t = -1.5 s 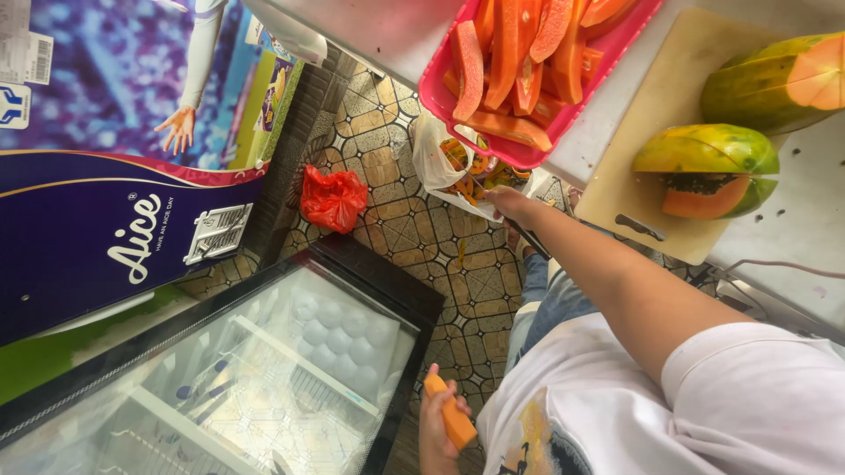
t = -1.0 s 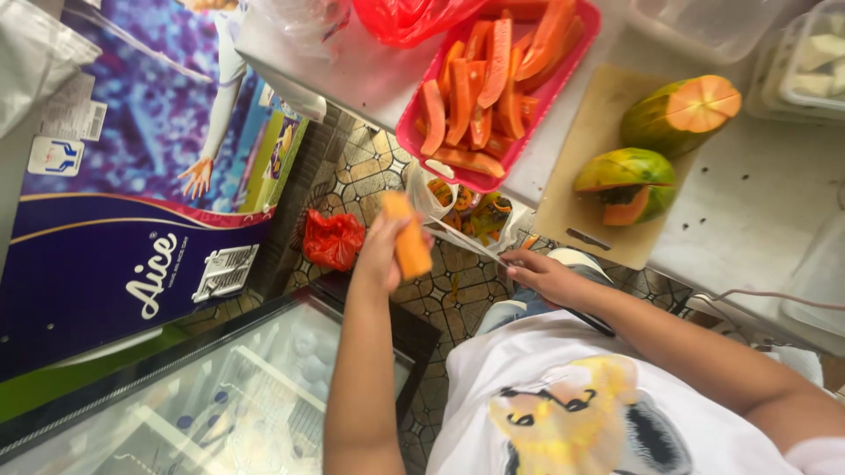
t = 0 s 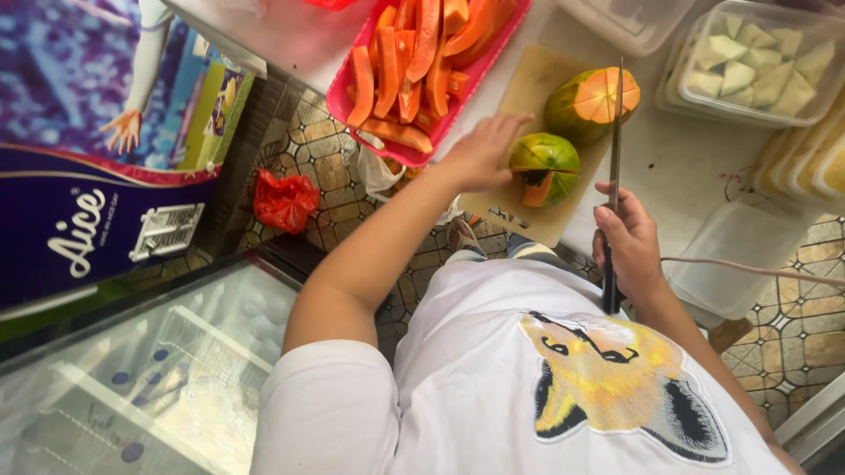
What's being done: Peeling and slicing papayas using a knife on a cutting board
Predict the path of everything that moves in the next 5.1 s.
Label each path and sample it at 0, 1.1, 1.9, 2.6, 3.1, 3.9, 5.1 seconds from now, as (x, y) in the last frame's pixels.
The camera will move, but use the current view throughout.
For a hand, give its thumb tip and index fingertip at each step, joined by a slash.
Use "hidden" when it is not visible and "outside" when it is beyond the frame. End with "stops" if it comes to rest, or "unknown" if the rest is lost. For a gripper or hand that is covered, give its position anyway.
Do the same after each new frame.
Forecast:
large kitchen knife with black handle: (615, 178) (593, 186) (391, 270) (387, 254) (371, 249) (379, 226) (405, 193)
papaya wedge: (536, 150) (466, 166) (387, 225) (395, 229) (392, 234) (391, 244) (383, 226)
left hand: (503, 178)/(530, 116) (468, 161)/(454, 143) (365, 201)/(388, 196) (376, 213)/(389, 206) (377, 223)/(400, 216) (385, 220)/(405, 226) (364, 213)/(387, 215)
right hand: (602, 211)/(599, 187) (589, 220)/(583, 192) (415, 282)/(392, 252) (412, 267)/(396, 234) (398, 262)/(382, 232) (397, 240)/(384, 216) (410, 209)/(401, 178)

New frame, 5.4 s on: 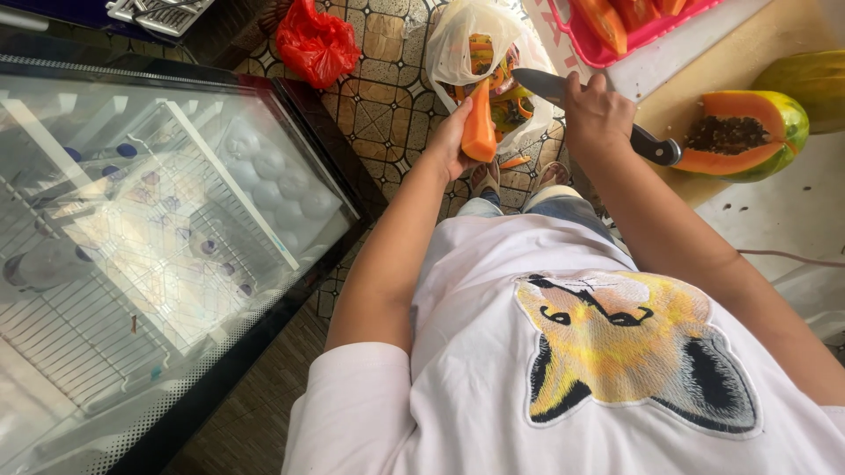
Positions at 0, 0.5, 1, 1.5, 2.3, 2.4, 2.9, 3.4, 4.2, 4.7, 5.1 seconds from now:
large kitchen knife with black handle: (565, 94) (515, 101) (549, 101) (490, 166) (528, 111) (533, 108) (493, 140) (482, 172) (491, 143) (506, 103) (538, 132)
papaya wedge: (479, 123) (485, 144) (499, 109) (494, 124) (467, 147) (462, 151) (469, 150) (478, 122) (500, 160) (504, 166) (460, 179)
left hand: (468, 98)/(489, 113) (488, 113)/(510, 130) (447, 94)/(493, 100) (494, 89)/(487, 93) (464, 109)/(478, 111) (454, 111)/(472, 118) (446, 109)/(472, 106) (453, 91)/(477, 90) (484, 91)/(505, 92) (499, 108)/(517, 107) (446, 132)/(464, 141)
right hand: (578, 122)/(575, 71) (528, 122)/(516, 88) (553, 129)/(549, 92) (508, 196)/(513, 132) (535, 133)/(547, 112) (534, 121)/(542, 115) (511, 161)/(498, 130) (505, 198)/(495, 150) (511, 165)/(501, 120) (520, 136)/(520, 112) (534, 104)/(525, 131)

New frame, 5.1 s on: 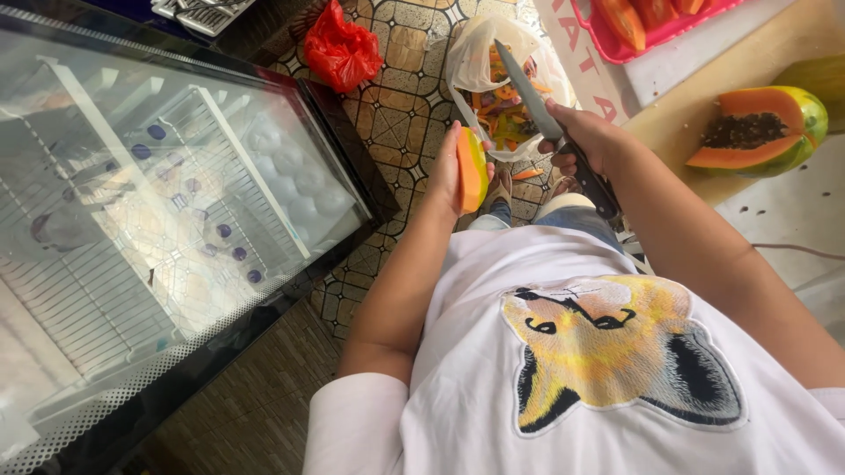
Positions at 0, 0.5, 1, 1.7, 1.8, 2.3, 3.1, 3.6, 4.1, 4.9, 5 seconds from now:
large kitchen knife with black handle: (549, 127) (489, 134) (477, 187) (474, 158) (474, 155) (481, 137) (495, 126) (506, 115) (502, 111) (527, 153) (530, 143)
papaya wedge: (471, 169) (463, 162) (467, 139) (476, 142) (477, 141) (487, 149) (492, 163) (499, 154) (502, 161) (428, 179) (440, 181)
left hand: (460, 121)/(477, 132) (451, 119)/(472, 130) (459, 103)/(478, 114) (474, 86)/(488, 84) (474, 83)/(487, 79) (480, 86)/(497, 79) (493, 110)/(519, 99) (488, 129)/(508, 123) (510, 149)/(505, 111) (418, 142)/(442, 136) (427, 146)/(451, 143)
right hand: (547, 99)/(537, 127) (508, 146)/(499, 121) (494, 206)/(484, 151) (500, 181)/(496, 132) (500, 178)/(496, 128) (507, 164)/(505, 122) (521, 149)/(515, 114) (529, 135)/(519, 105) (522, 130)/(520, 112) (520, 132)/(512, 156) (525, 126)/(520, 149)

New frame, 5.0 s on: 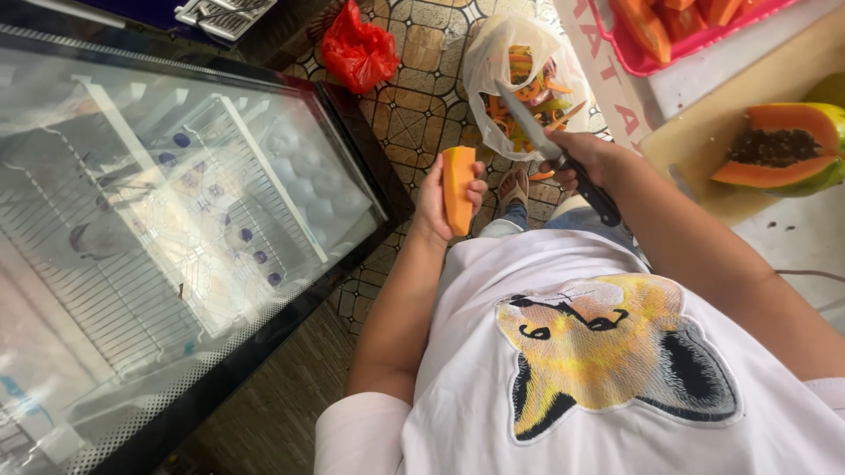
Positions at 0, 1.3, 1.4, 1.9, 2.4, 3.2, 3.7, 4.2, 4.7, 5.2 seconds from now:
large kitchen knife with black handle: (549, 149) (505, 144) (504, 139) (515, 127) (512, 119) (548, 111) (560, 109) (571, 96) (756, 160) outside
papaya wedge: (458, 189) (508, 167) (508, 167) (520, 175) (517, 178) (455, 186) (458, 183) (448, 183) (705, 30) outside
left hand: (445, 154)/(470, 150) (496, 111)/(533, 123) (499, 113)/(534, 125) (517, 123)/(542, 130) (515, 122)/(537, 135) (445, 149)/(469, 146) (446, 145)/(472, 143) (436, 145)/(462, 142) (682, 81)/(720, 2) outside
right hand: (545, 132)/(539, 154) (521, 162)/(519, 122) (524, 161)/(521, 117) (535, 149)/(534, 120) (530, 136)/(531, 120) (557, 135)/(539, 133) (560, 118)/(554, 81) (567, 107)/(562, 80) (746, 188)/(766, 143) (832, 246)/outside

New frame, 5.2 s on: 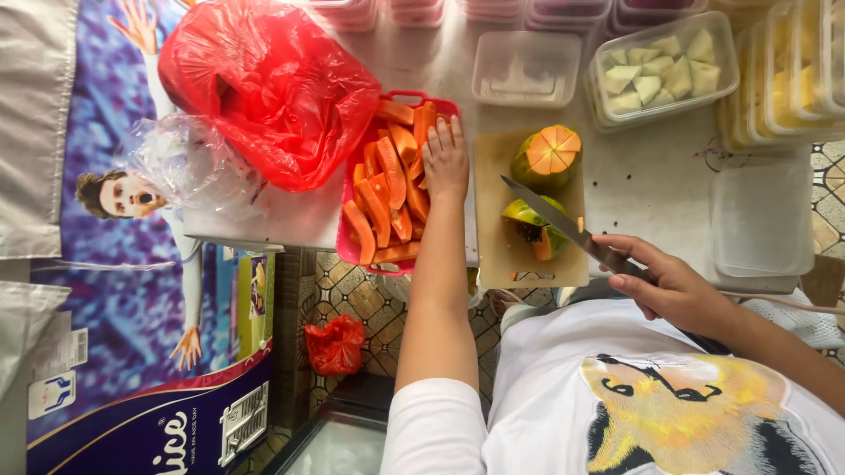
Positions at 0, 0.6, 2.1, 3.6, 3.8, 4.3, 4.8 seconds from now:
large kitchen knife with black handle: (591, 245) (619, 218) (613, 218) (449, 376) (445, 365) (426, 352) (416, 342)
papaya wedge: (426, 125) (431, 125) (446, 148) hidden hidden hidden hidden
papaya wedge: (531, 211) (531, 211) (499, 201) (432, 352) stops
left hand: (453, 143)/(452, 116) (472, 150)/(448, 113) (517, 218)/(512, 193) (402, 346)/(408, 323) (409, 341)/(413, 323) (418, 334)/(422, 314) (415, 327)/(428, 315)
right hand: (615, 279)/(595, 241) (634, 253)/(620, 212) (611, 247)/(609, 210) (480, 386)/(451, 354) (475, 376)/(451, 350) (453, 365)/(436, 337) (448, 350)/(427, 330)

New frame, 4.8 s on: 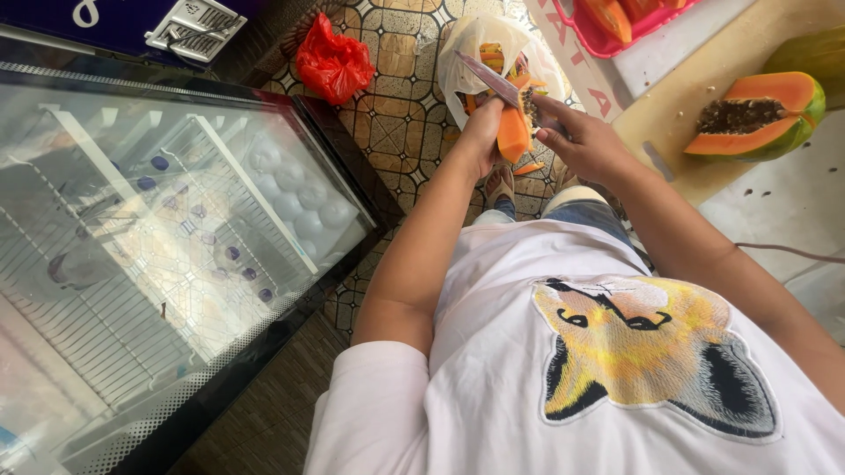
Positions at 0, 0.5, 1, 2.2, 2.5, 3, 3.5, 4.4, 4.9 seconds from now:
large kitchen knife with black handle: (515, 96) (538, 78) (561, 87) (571, 105) (519, 110) (496, 148) (496, 142) (504, 135) (503, 123)
papaya wedge: (515, 123) (510, 119) (491, 122) (509, 127) (491, 98) (498, 120) (504, 142) (505, 153) (508, 167)
left hand: (516, 86)/(530, 92) (503, 84)/(519, 105) (480, 89)/(498, 101) (493, 89)/(527, 94) (463, 73)/(480, 85) (498, 87)/(486, 95) (506, 103)/(484, 104) (493, 96)/(502, 92) (498, 112)/(509, 107)
right hand: (540, 133)/(534, 98) (547, 110)/(550, 75) (568, 118)/(578, 62) (568, 108)/(565, 86) (532, 139)/(532, 109) (512, 176)/(511, 120) (513, 167)/(510, 123) (511, 150)/(505, 118) (516, 139)/(509, 112)

